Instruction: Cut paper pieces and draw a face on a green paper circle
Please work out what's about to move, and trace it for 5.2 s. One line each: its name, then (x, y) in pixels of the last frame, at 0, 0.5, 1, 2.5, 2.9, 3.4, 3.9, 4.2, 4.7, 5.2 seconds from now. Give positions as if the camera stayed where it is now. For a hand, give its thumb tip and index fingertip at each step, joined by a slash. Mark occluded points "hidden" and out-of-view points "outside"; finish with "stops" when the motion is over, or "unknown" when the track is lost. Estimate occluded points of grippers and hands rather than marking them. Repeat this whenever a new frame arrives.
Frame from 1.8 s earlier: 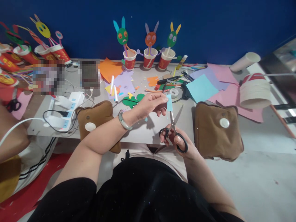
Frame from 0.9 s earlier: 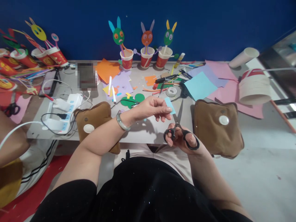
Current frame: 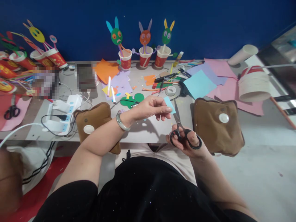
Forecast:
black-handled scissors: (179, 126) (178, 126) (178, 126) (177, 126) (177, 126) (198, 120) (198, 115) (189, 114) (195, 108) (200, 115)
small light blue paper piece: (170, 105) (170, 107) (171, 108) (173, 111) (172, 111) (174, 110) (173, 114) (173, 117) (172, 117) (172, 106)
left hand: (182, 111)/(165, 113) (182, 114)/(166, 115) (183, 114)/(167, 116) (182, 112)/(166, 116) (183, 113)/(167, 116) (181, 110)/(169, 114) (180, 114)/(172, 112) (179, 120)/(170, 119) (179, 124)/(169, 119) (179, 110)/(165, 108)
right hand: (192, 132)/(174, 138) (191, 135)/(173, 141) (192, 133)/(173, 140) (185, 134)/(173, 139) (186, 132)/(174, 139) (168, 121)/(184, 120) (171, 116)/(187, 115) (170, 120)/(182, 116) (169, 115)/(184, 110) (174, 116)/(186, 115)

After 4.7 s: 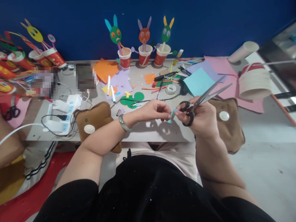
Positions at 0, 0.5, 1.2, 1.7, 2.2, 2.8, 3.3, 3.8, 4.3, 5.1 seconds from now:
black-handled scissors: (195, 106) (200, 113) (182, 125) (169, 124) stops
small light blue paper piece: (172, 115) (172, 105) (162, 90) (161, 90) (162, 90) stops
left hand: (179, 122)/(169, 117) (179, 108)/(165, 106) (170, 88)/(157, 96) (163, 90)/(157, 94) (164, 91)/(158, 95) (165, 91)/(158, 95) stops
right hand: (169, 113)/(184, 108) (174, 115)/(187, 113) (168, 133)/(170, 129) (164, 133)/(160, 133) (162, 135)/(159, 134) (163, 135)/(161, 135) (162, 137)/(161, 136) (163, 137)/(161, 137) (163, 137)/(162, 136) (163, 134)/(161, 134)

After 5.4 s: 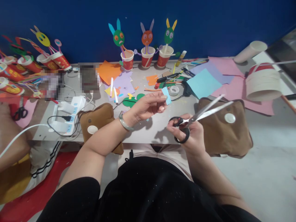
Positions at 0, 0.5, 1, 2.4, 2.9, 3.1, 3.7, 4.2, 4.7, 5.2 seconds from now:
black-handled scissors: (191, 121) (204, 115) (199, 115) (198, 110) (200, 108) (196, 107) (196, 110) (172, 128) stops
small light blue paper piece: (166, 96) (174, 106) (177, 113) (175, 113) (179, 108) (176, 108) (169, 102) (164, 96) stops
left hand: (172, 93)/(161, 99) (179, 113)/(168, 108) (179, 116)/(175, 115) (172, 116)/(173, 119) (178, 108)/(171, 110) (183, 112)/(171, 113) (175, 96)/(163, 106) (168, 92)/(159, 97) (165, 94)/(159, 98) (168, 95)/(160, 98)
right hand: (166, 127)/(176, 124) (171, 114)/(186, 112) (170, 112)/(182, 111) (176, 112)/(181, 117) (174, 112)/(187, 112) (171, 113)/(184, 112) (181, 115)/(180, 115) (171, 139)/(162, 137) (168, 137)/(162, 137) (169, 136)/(163, 136)

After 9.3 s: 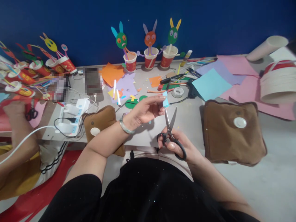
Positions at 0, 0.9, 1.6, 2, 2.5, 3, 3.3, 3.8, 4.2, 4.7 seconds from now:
black-handled scissors: (169, 131) (199, 111) (204, 106) (206, 106) (201, 106) (201, 110) (202, 112) (197, 109) (194, 107) (200, 111)
small light blue paper piece: (166, 99) (167, 101) (168, 102) (168, 102) (170, 103) (175, 111) (178, 111) (179, 114) (180, 114) (178, 112)
left hand: (167, 96)/(160, 101) (170, 97)/(162, 103) (171, 99)/(164, 103) (170, 99)/(164, 103) (180, 100)/(164, 107) (183, 116)/(172, 114) (182, 117)/(175, 115) (184, 116)/(176, 116) (186, 116)/(176, 117) (184, 117)/(175, 116)
right hand: (165, 144)/(161, 142) (165, 115)/(182, 112) (169, 108)/(185, 107) (171, 107)/(186, 108) (169, 108)/(182, 107) (172, 113)/(184, 112) (172, 115)/(186, 113) (175, 117)/(179, 113) (177, 117)/(177, 113) (173, 116)/(185, 114)

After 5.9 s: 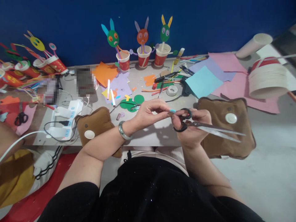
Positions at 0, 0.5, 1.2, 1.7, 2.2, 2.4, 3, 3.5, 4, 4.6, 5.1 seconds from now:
black-handled scissors: (194, 124) (194, 126) (182, 113) (185, 119) (185, 122) (186, 122) (187, 121) (186, 121) (187, 122) (189, 123) (192, 117)
small light blue paper piece: (173, 112) (174, 112) (164, 106) (167, 112) (169, 113) (169, 113) (169, 113) (169, 113) (170, 113) (169, 114) (167, 112)
left hand: (175, 117)/(170, 115) (176, 118)/(171, 115) (174, 100)/(162, 108) (175, 114)/(165, 114) (167, 115)/(164, 116) (167, 114)/(165, 116) (169, 114)/(167, 115) (169, 115)/(167, 115) (168, 114)/(167, 115) (170, 115)/(166, 116) (177, 113)/(166, 113)
right hand: (167, 116)/(184, 116) (168, 115)/(184, 117) (159, 115)/(173, 115) (170, 127)/(184, 121) (174, 130)/(191, 127) (176, 129)/(193, 127) (176, 127)/(194, 127) (177, 128)/(193, 127) (177, 128)/(195, 128) (179, 128)/(199, 130) (176, 126)/(190, 125)

